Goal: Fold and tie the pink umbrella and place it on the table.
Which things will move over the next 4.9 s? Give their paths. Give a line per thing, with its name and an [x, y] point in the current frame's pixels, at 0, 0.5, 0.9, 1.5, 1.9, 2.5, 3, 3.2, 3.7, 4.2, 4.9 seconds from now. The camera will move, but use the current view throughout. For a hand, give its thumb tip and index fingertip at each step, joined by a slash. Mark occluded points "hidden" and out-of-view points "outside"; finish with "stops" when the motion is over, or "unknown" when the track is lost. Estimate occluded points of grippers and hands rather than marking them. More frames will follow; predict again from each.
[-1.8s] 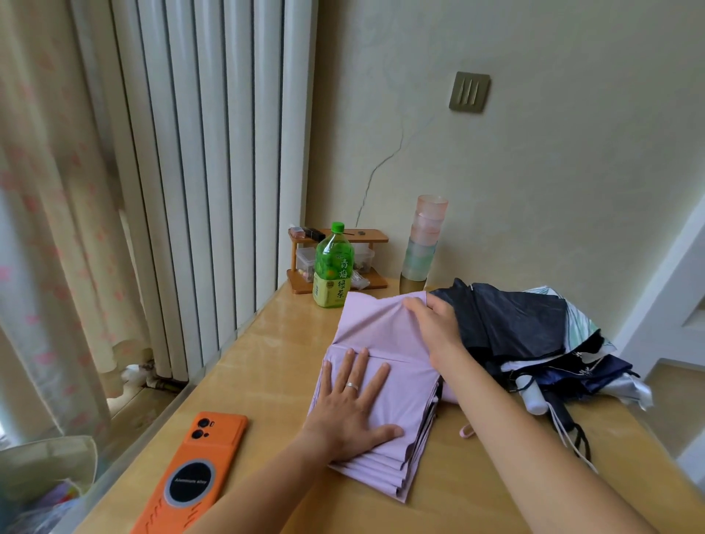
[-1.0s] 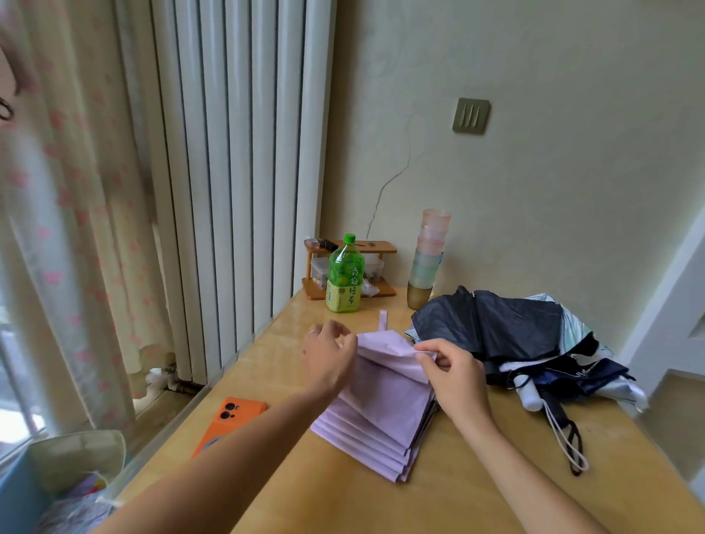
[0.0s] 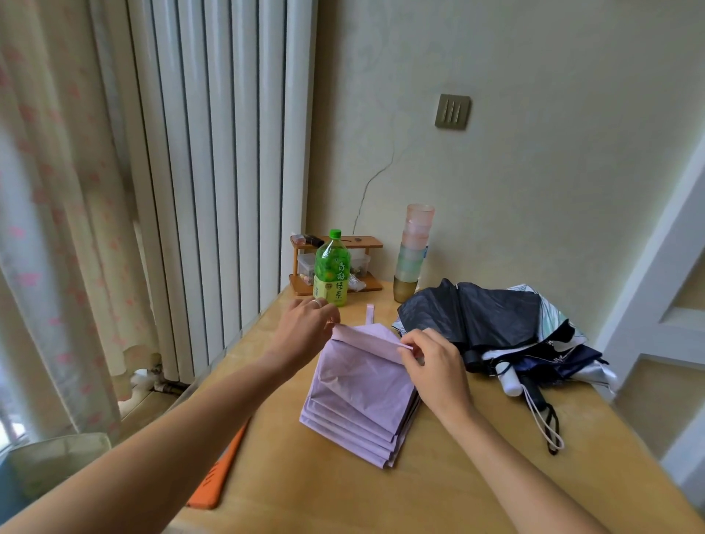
pink folding umbrella: [365, 385] [366, 385] [365, 384] [360, 386] [374, 391] [374, 376] [372, 369] [371, 364] [372, 382] [362, 386] [370, 391]
left hand: [334, 324]/[338, 319] [324, 334]/[330, 325] [334, 332]/[336, 329] [327, 346]/[322, 355] [369, 353]/[369, 338] [371, 367]/[366, 347] [372, 364]/[368, 353] [369, 352]/[364, 339] [331, 356]/[343, 340] [320, 344]/[334, 351] [348, 349]/[357, 350]
right hand: [405, 349]/[404, 347] [407, 342]/[404, 343] [413, 341]/[409, 343] [398, 382]/[395, 384] [383, 424]/[379, 426] [404, 343]/[413, 344] [379, 326]/[377, 314] [376, 335]/[377, 316] [393, 365]/[390, 356] [382, 383]/[385, 385] [377, 397]/[373, 399]

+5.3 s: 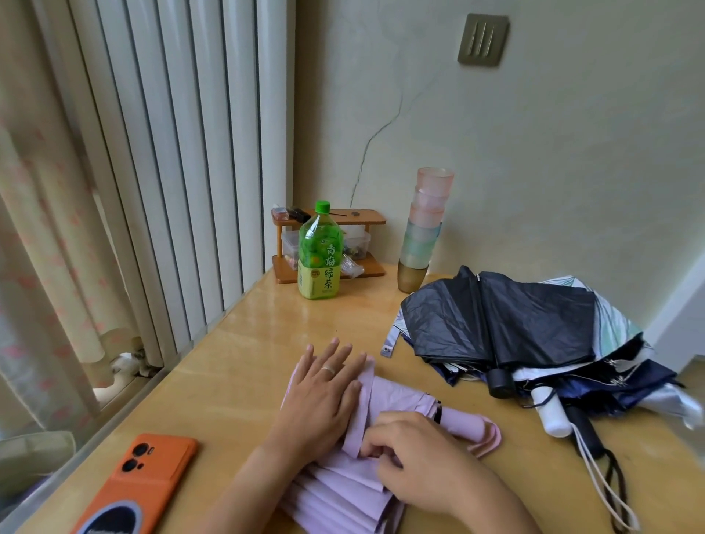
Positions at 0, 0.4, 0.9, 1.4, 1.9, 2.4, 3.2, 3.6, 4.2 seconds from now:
pink folding umbrella: [369, 429] [359, 441] [352, 454] [357, 455] [356, 451] [354, 453] [347, 457] [360, 461] [355, 473]
left hand: [355, 377]/[364, 353] [335, 375]/[355, 348] [352, 388]/[361, 356] [361, 393]/[359, 357] [363, 413]/[359, 361] [351, 427]/[349, 383] [347, 439]/[338, 387] [348, 454]/[354, 395] [335, 461]/[347, 404]
right hand: [383, 448]/[364, 450] [384, 480]/[346, 506] [378, 417]/[356, 425] [377, 400]/[384, 385] [370, 426]/[388, 392] [365, 431]/[373, 389] [372, 448]/[391, 399] [387, 449]/[403, 409] [419, 513]/[425, 442]

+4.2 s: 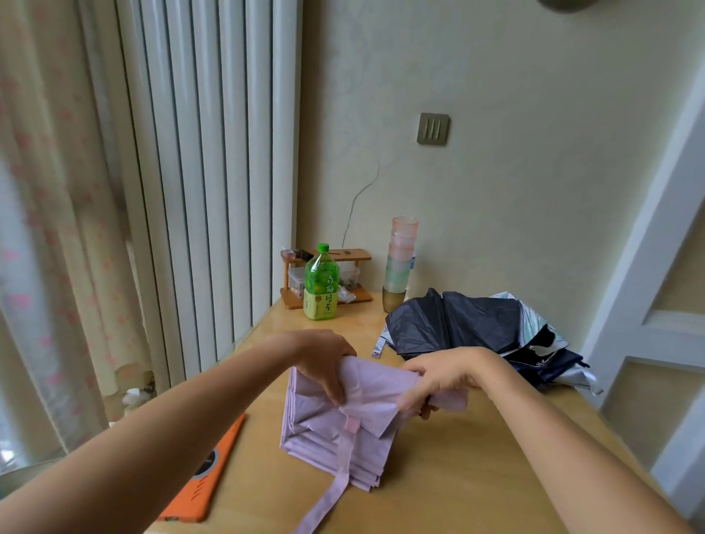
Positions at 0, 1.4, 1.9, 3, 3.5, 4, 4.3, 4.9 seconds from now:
pink folding umbrella: [358, 410] [363, 412] [362, 405] [367, 397] [369, 385] [376, 369] [370, 373] [377, 381]
left hand: [345, 402]/[350, 372] [347, 414]/[347, 398] [341, 405]/[345, 394] [367, 401]/[357, 380] [362, 405]/[354, 374] [345, 388]/[348, 368] [347, 393]/[345, 369] [370, 408]/[358, 388]
right hand: [396, 416]/[402, 393] [428, 379]/[415, 369] [427, 372]/[409, 355] [384, 408]/[389, 366] [398, 387]/[393, 366] [404, 381]/[393, 352] [388, 392]/[374, 342] [398, 390]/[397, 370]

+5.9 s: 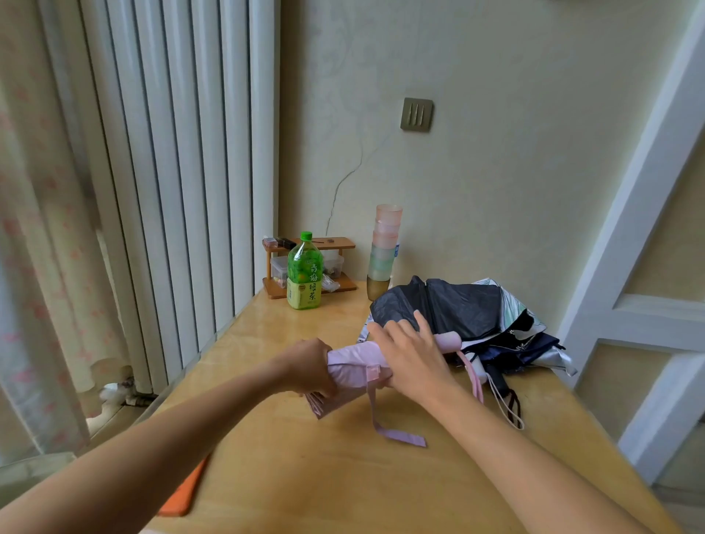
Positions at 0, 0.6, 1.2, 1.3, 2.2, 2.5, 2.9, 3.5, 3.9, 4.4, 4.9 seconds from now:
pink folding umbrella: [368, 366] [372, 367] [373, 369] [371, 369] [373, 376] [372, 370] [357, 341] [339, 341] [340, 338] [358, 346] [366, 330]
left hand: [331, 391]/[325, 377] [331, 378]/[332, 353] [323, 391]/[329, 374] [320, 384]/[326, 361] [345, 416]/[353, 338] [330, 382]/[334, 366] [325, 368]/[326, 356] [308, 369]/[307, 361] [334, 377]/[327, 372] [357, 385]/[362, 385] [374, 369]/[355, 341]
right hand: [385, 381]/[377, 331] [394, 371]/[391, 356] [401, 368]/[391, 350] [398, 370]/[390, 356] [393, 393]/[389, 370] [393, 381]/[382, 353] [379, 350]/[378, 356] [354, 355]/[358, 374] [365, 357]/[365, 374] [364, 347]/[379, 359] [364, 337]/[371, 352]

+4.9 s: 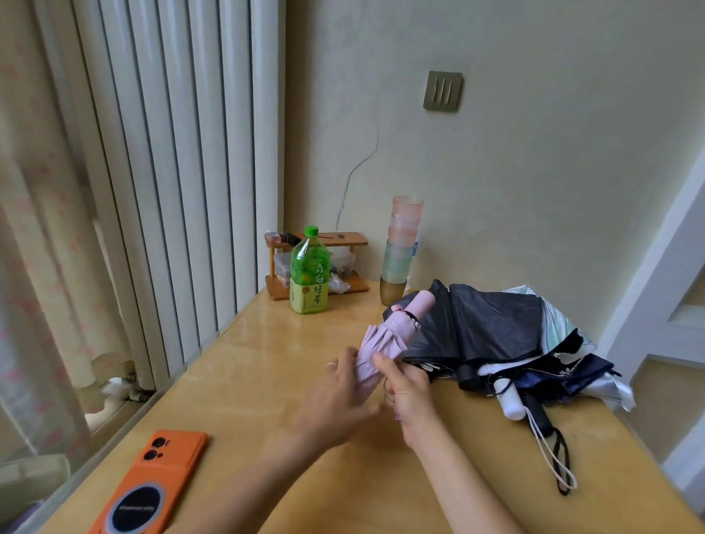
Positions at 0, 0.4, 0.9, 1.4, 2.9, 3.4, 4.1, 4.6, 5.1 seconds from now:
pink folding umbrella: [377, 350] [359, 352] [355, 359] [360, 365] [363, 377] [385, 399] [379, 387] [376, 388] [365, 391]
left hand: [385, 400]/[363, 362] [363, 379]/[348, 383] [359, 364]/[370, 384] [364, 364]/[363, 377] [362, 370]/[364, 399] [384, 438]/[369, 396] [351, 388]/[354, 374] [334, 374]/[342, 371] [325, 373]/[329, 369]
right hand: [374, 358]/[382, 378] [364, 359]/[369, 380] [370, 359]/[365, 368] [363, 363]/[366, 377] [359, 370]/[353, 374] [391, 353]/[389, 355] [424, 364]/[434, 365] [444, 358]/[465, 372] [370, 388]/[370, 377]

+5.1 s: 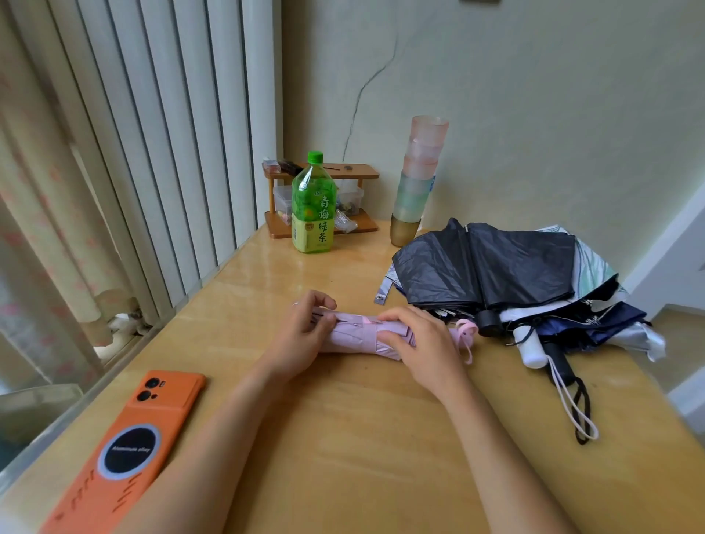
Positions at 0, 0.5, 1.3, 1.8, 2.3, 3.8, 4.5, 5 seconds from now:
pink folding umbrella: [374, 336] [375, 334] [372, 334] [374, 333] [372, 336] [371, 346] [378, 350] [579, 391]
left hand: [330, 316]/[334, 312] [334, 322]/[340, 320] [305, 313]/[306, 301] [320, 308]/[319, 314] [316, 312]/[323, 312] [322, 320]/[332, 305] [295, 367]/[298, 311] [340, 380]/[334, 349]
right hand: [380, 333]/[380, 321] [391, 330]/[392, 330] [405, 330]/[403, 328] [376, 351]/[382, 304] [368, 336]/[395, 331] [377, 357]/[376, 326] [370, 360]/[376, 313] [570, 407]/[596, 398]

